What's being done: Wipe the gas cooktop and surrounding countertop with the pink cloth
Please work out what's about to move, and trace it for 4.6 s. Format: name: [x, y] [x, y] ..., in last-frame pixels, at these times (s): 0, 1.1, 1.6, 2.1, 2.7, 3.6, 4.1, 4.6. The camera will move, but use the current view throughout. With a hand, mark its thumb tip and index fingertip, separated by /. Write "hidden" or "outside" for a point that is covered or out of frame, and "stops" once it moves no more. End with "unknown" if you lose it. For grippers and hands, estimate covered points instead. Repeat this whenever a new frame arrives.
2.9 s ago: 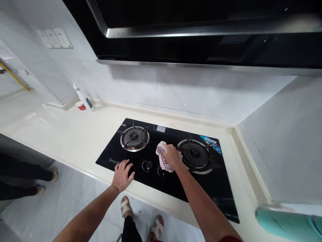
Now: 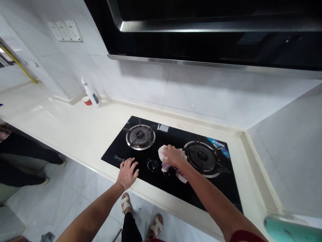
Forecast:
pink cloth with purple print: [172, 161] [177, 159] [168, 164] [183, 179] [151, 191] [139, 178] [138, 172] [144, 158]
left hand: [137, 169]/[138, 163] [138, 169]/[138, 163] [138, 169]/[138, 163] [138, 169]/[138, 163] [137, 169]/[138, 162] [131, 165]/[131, 161] [144, 173]/[140, 161] [157, 156]/[162, 160]
right hand: [165, 159]/[166, 155] [174, 161]/[170, 152] [163, 172]/[160, 161] [178, 167]/[176, 160] [145, 180]/[145, 173] [180, 174]/[178, 167] stops

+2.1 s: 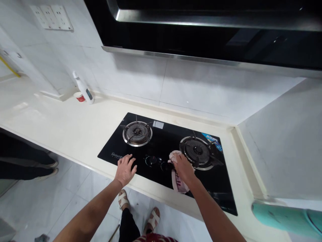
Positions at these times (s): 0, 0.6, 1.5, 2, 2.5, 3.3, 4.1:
pink cloth with purple print: [180, 173] [150, 186] [137, 174] [136, 168] [141, 155] [127, 160] [132, 159]
left hand: [135, 165]/[136, 159] [134, 165]/[136, 159] [128, 162]/[128, 158] [142, 169]/[137, 158] [154, 152]/[159, 156] [143, 159]/[147, 160] [138, 161]/[143, 155]
right hand: [175, 162]/[173, 156] [143, 176]/[143, 169] [177, 169]/[175, 161] [177, 171]/[175, 163] [177, 170]/[175, 162] stops

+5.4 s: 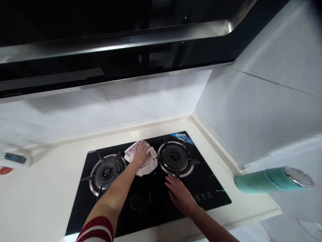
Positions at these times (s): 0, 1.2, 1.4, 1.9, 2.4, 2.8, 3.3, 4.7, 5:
pink cloth with purple print: [142, 158] [143, 168] [144, 176] [142, 158] [144, 162] [151, 152] [148, 155] [156, 144] [154, 146]
left hand: [149, 152]/[151, 147] [150, 169]/[147, 159] [147, 180]/[145, 165] [148, 155]/[145, 146] [149, 161]/[138, 151] [155, 153]/[154, 142] [146, 153]/[147, 144] [161, 138]/[164, 135] [158, 141]/[161, 137]

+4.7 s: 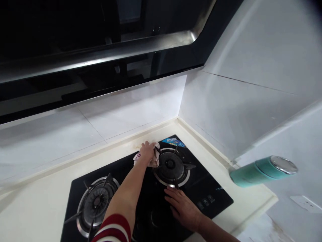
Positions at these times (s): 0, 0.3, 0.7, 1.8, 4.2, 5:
pink cloth with purple print: [149, 155] [148, 159] [139, 179] [139, 195] [187, 139] [168, 147]
left hand: [153, 148]/[156, 144] [151, 152]/[153, 147] [141, 173]/[140, 165] outside outside outside
right hand: [174, 208]/[164, 199] [175, 207]/[165, 199] [174, 207]/[164, 200] [137, 191]/[135, 175] [177, 127]/[174, 128] [153, 150]/[153, 150]

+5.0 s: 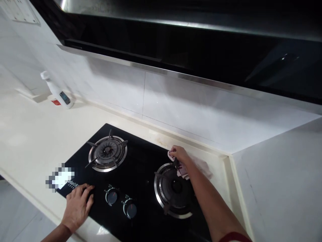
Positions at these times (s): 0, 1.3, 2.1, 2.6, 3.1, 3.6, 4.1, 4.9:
pink cloth with purple print: [189, 166] [187, 168] [186, 168] [188, 170] [201, 176] [188, 166] [187, 167] [205, 180]
right hand: [171, 154]/[172, 153] [176, 154]/[179, 156] [176, 155]/[179, 156] [179, 159]/[183, 159] [199, 162]/[202, 165] [177, 155]/[179, 155] [180, 163]/[181, 158] [206, 174]/[210, 175]

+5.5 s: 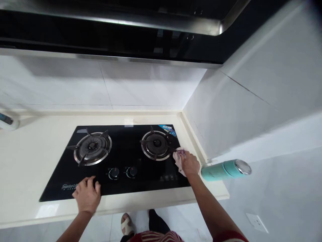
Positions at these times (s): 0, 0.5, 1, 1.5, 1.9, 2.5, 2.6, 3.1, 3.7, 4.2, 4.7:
pink cloth with purple print: [182, 161] [153, 186] [158, 191] [158, 176] [143, 168] [132, 152] [132, 152] [128, 143] [122, 160] [130, 148] [126, 151]
left hand: [96, 182]/[94, 178] [96, 183]/[95, 178] [68, 191]/[69, 185] [70, 192]/[71, 185] [70, 192]/[71, 186] [69, 194]/[71, 187] [69, 194]/[71, 187] [69, 195]/[71, 188] [68, 196]/[70, 189] stops
right hand: [182, 155]/[185, 155] [153, 181]/[155, 179] [163, 185]/[168, 182] [152, 184]/[151, 176] [139, 167]/[137, 164] [126, 155]/[127, 147] [125, 153]/[127, 145] [120, 135]/[124, 132] [120, 165]/[115, 165] [122, 146]/[123, 142] [122, 158]/[118, 150]

